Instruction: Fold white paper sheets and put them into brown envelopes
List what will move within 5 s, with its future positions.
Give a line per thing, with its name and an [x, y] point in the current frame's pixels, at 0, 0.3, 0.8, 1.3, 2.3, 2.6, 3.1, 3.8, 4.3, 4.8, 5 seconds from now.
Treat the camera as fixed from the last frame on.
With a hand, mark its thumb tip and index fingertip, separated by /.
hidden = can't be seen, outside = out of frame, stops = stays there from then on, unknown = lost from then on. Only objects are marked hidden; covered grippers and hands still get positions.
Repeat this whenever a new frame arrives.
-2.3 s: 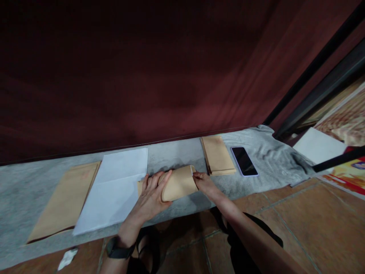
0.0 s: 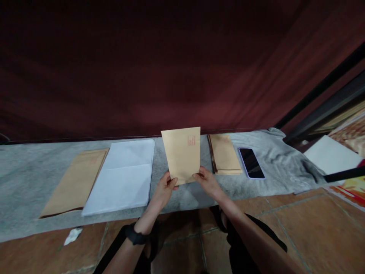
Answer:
brown envelope: [182, 155] [187, 157] [183, 162] [182, 164] stops
left hand: [180, 179]/[178, 175] [176, 179]/[176, 176] [184, 182]/[174, 168] [179, 186]/[176, 168] [189, 158]/[190, 150] [189, 154]/[191, 147] [190, 172]/[194, 163] [195, 200]/[198, 183] [193, 197]/[196, 186] [182, 194]/[193, 187] [183, 194]/[193, 187]
right hand: [193, 176]/[191, 173] [195, 177]/[192, 174] [193, 177]/[194, 162] [195, 180]/[190, 170] [190, 187]/[184, 176] [192, 185]/[184, 177] [195, 181]/[185, 180] [199, 174]/[192, 176] [189, 182]/[183, 172] [181, 163]/[179, 153] [176, 159]/[175, 150]

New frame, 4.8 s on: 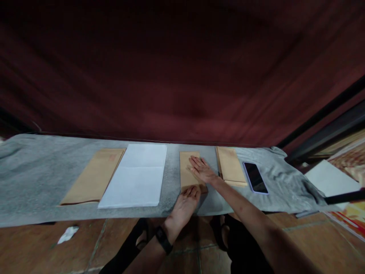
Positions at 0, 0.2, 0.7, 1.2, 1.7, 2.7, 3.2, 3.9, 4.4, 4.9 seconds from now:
left hand: [191, 198]/[201, 193] [192, 199]/[200, 194] [192, 200]/[198, 195] [189, 203]/[196, 199] [189, 204]/[197, 198] [189, 204]/[195, 197] [188, 203]/[196, 196] [187, 194]/[191, 191] [185, 191]/[189, 189] [183, 191]/[188, 188]
right hand: [191, 169]/[189, 160] [187, 165]/[185, 156] [184, 180]/[178, 170] [190, 192]/[181, 189] [190, 166]/[187, 159] [189, 191]/[182, 185] [197, 201]/[190, 192] [201, 191]/[199, 194] [197, 196]/[192, 193] [193, 210]/[192, 195]

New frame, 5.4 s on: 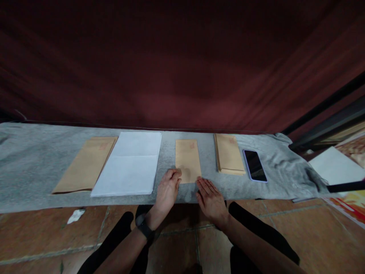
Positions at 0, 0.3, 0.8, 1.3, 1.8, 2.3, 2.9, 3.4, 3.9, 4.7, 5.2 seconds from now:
left hand: [177, 179]/[182, 176] [198, 197]/[199, 181] [194, 201]/[188, 179] [183, 198]/[186, 180] [191, 199]/[185, 179] [199, 202]/[196, 182] [198, 203]/[195, 182] [199, 204]/[195, 182] [199, 205]/[195, 183] [191, 200]/[188, 180] [185, 198]/[185, 179]
right hand: [198, 194]/[195, 182] [199, 196]/[195, 182] [200, 193]/[196, 181] [186, 200]/[185, 181] [195, 194]/[195, 177] [197, 186]/[193, 172] [188, 148]/[187, 140] [180, 154]/[176, 147] [183, 176]/[175, 169] [191, 195]/[194, 176] [188, 201]/[191, 181]

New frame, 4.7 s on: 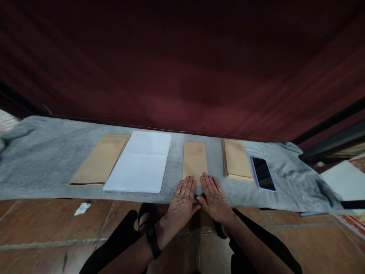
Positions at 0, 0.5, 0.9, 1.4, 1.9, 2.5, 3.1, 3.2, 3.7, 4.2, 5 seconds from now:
left hand: [198, 202]/[196, 182] [191, 199]/[193, 180] [188, 199]/[195, 181] [192, 201]/[193, 180] [195, 200]/[188, 179] [192, 198]/[198, 182] [187, 182]/[183, 165] [187, 181]/[182, 164] [187, 180]/[185, 173] [190, 182]/[194, 176] [198, 189]/[202, 183]
right hand: [198, 197]/[202, 178] [195, 203]/[199, 183] [192, 205]/[197, 183] [195, 202]/[202, 182] [198, 200]/[206, 181] [195, 200]/[198, 183] [198, 190]/[196, 181] [197, 190]/[196, 181] [197, 190]/[196, 181] [203, 182]/[198, 181] [194, 154]/[193, 145]

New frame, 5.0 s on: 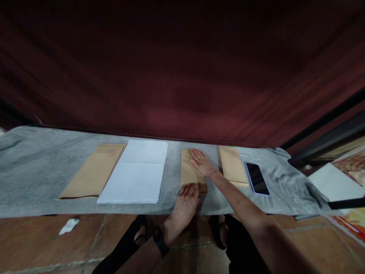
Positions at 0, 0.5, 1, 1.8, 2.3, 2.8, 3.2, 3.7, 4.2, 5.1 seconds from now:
left hand: [196, 197]/[200, 191] [194, 198]/[200, 192] [193, 197]/[199, 193] [188, 193]/[194, 191] [187, 192]/[193, 185] [190, 195]/[195, 192] [195, 203]/[198, 193] [188, 200]/[190, 191] [185, 198]/[188, 191] [193, 186]/[187, 175]
right hand: [191, 161]/[190, 153] [186, 171]/[180, 164] [189, 184]/[180, 180] [199, 192]/[192, 186] [193, 206]/[190, 192] [201, 202]/[198, 191] [203, 202]/[200, 190] [206, 200]/[204, 189] [198, 205]/[196, 191] [197, 194]/[195, 184]

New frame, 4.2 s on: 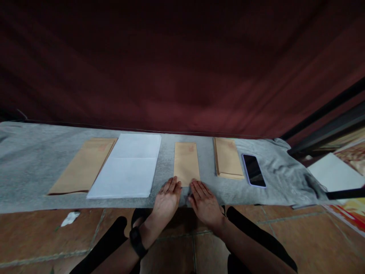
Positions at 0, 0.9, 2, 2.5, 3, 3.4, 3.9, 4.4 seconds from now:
left hand: [178, 191]/[181, 185] [185, 179]/[180, 168] [183, 183]/[182, 179] [180, 183]/[176, 180] [176, 185]/[176, 177] [175, 181]/[176, 173] [175, 181]/[177, 175] [192, 191]/[194, 177]
right hand: [190, 198]/[189, 185] [190, 188]/[188, 177] [197, 180]/[198, 179] unknown

